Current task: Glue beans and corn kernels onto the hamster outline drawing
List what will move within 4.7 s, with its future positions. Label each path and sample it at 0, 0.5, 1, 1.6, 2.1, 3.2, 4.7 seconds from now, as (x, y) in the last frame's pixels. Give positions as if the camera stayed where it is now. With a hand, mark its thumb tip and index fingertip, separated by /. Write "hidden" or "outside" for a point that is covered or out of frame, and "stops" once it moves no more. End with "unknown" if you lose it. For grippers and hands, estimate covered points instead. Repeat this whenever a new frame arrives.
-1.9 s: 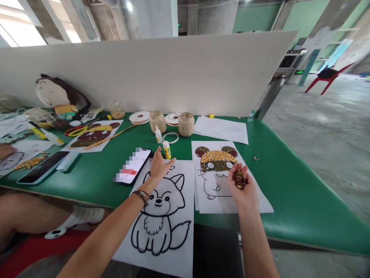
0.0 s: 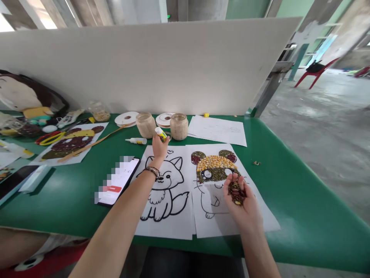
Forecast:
yellow glue stick: (161, 134) (201, 135) stops
handful of mixed beans: (236, 192) (235, 194) (235, 195) (253, 186) (268, 180) (235, 180) (234, 182)
left hand: (166, 134)/(163, 130) (205, 136)/(202, 132) (199, 146)/(197, 136) (186, 177)/(185, 162) (212, 207)/(203, 172) (218, 202)/(216, 205) (213, 191)/(211, 195)
right hand: (239, 184)/(242, 178) (237, 185)/(241, 179) (237, 185)/(241, 180) (258, 181)/(265, 173) (272, 171)/(277, 166) (240, 177)/(243, 169) (238, 176)/(241, 170)

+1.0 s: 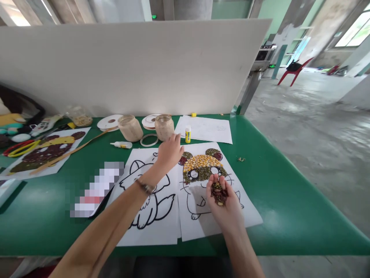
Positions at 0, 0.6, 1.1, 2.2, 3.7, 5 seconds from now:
handful of mixed beans: (219, 192) (235, 183) (248, 176) (219, 178) (218, 180) (188, 174)
hamster drawing with beans and corn: (209, 187) (209, 187) (212, 185) (214, 183) (216, 182) (218, 178)
left hand: (183, 146)/(182, 136) (172, 178)/(170, 163) (198, 206)/(189, 172) (203, 201)/(202, 204) (199, 190)/(197, 195) (149, 163)/(156, 163)
right hand: (221, 182)/(223, 177) (239, 176)/(243, 168) (252, 166)/(254, 161) (224, 173)/(225, 165) (223, 173)/(224, 167) (196, 166)/(192, 161)

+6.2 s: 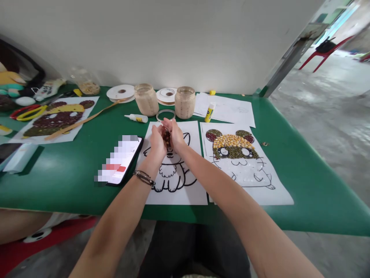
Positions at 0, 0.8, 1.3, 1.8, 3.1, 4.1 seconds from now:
right hand: (173, 119)/(161, 118) (173, 129)/(168, 118) (181, 135)/(176, 135) (186, 175)/(181, 172) (240, 150)/(234, 153) (238, 153)/(232, 155)

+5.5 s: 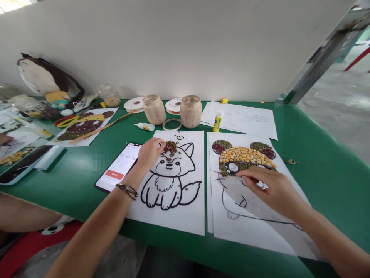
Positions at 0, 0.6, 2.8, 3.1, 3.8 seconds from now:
left hand: (166, 146)/(167, 146) (160, 131)/(162, 131) unknown

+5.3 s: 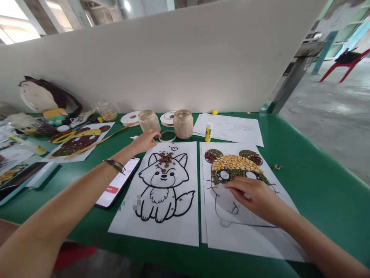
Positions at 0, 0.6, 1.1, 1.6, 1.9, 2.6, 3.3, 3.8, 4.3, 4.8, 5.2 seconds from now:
yellow glue stick: (208, 132) (208, 132) (208, 132) (208, 132) (208, 132) (208, 132) (210, 155) (207, 207) (204, 206) (203, 210) (204, 212)
left hand: (160, 144)/(163, 142) (170, 216)/(174, 211) (167, 208)/(170, 198) (164, 195)/(168, 202) (170, 181)/(173, 188) (211, 135)/(200, 119) (221, 160)/(220, 161) (215, 214)/(209, 215) (208, 210)/(207, 208) (204, 210)/(205, 207) (205, 214)/(203, 211)
right hand: (232, 187)/(224, 190) (208, 184)/(205, 185) (172, 167)/(172, 167) (180, 163)/(178, 165) (205, 163)/(206, 165) (228, 170)/(225, 173) (244, 157)/(240, 160) (216, 194)/(209, 195) (213, 199)/(202, 189) (213, 203)/(202, 198) (213, 203)/(206, 200)

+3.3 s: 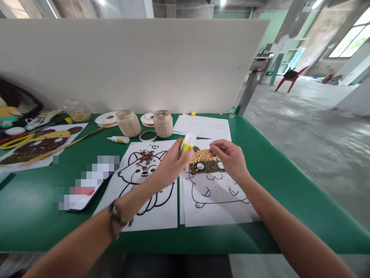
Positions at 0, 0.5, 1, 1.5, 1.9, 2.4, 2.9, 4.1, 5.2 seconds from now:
yellow glue stick: (186, 147) (184, 191) (181, 191) (180, 194) (181, 196) (180, 195) (180, 193) (176, 186) (183, 196)
left hand: (193, 148)/(193, 150) (189, 193)/(184, 196) (183, 191)/(184, 191) (180, 193)/(181, 190) (181, 195)/(180, 193) (181, 195)/(181, 191) (181, 191)/(180, 189) (179, 183)/(175, 188) (185, 195)/(183, 195)
right hand: (211, 146)/(209, 149) (188, 175)/(182, 176) (185, 180)/(176, 172) (186, 183)/(177, 180) (186, 183)/(180, 182) (185, 182)/(181, 183) (187, 178)/(182, 180) (193, 172)/(190, 173) (193, 172)/(188, 171)

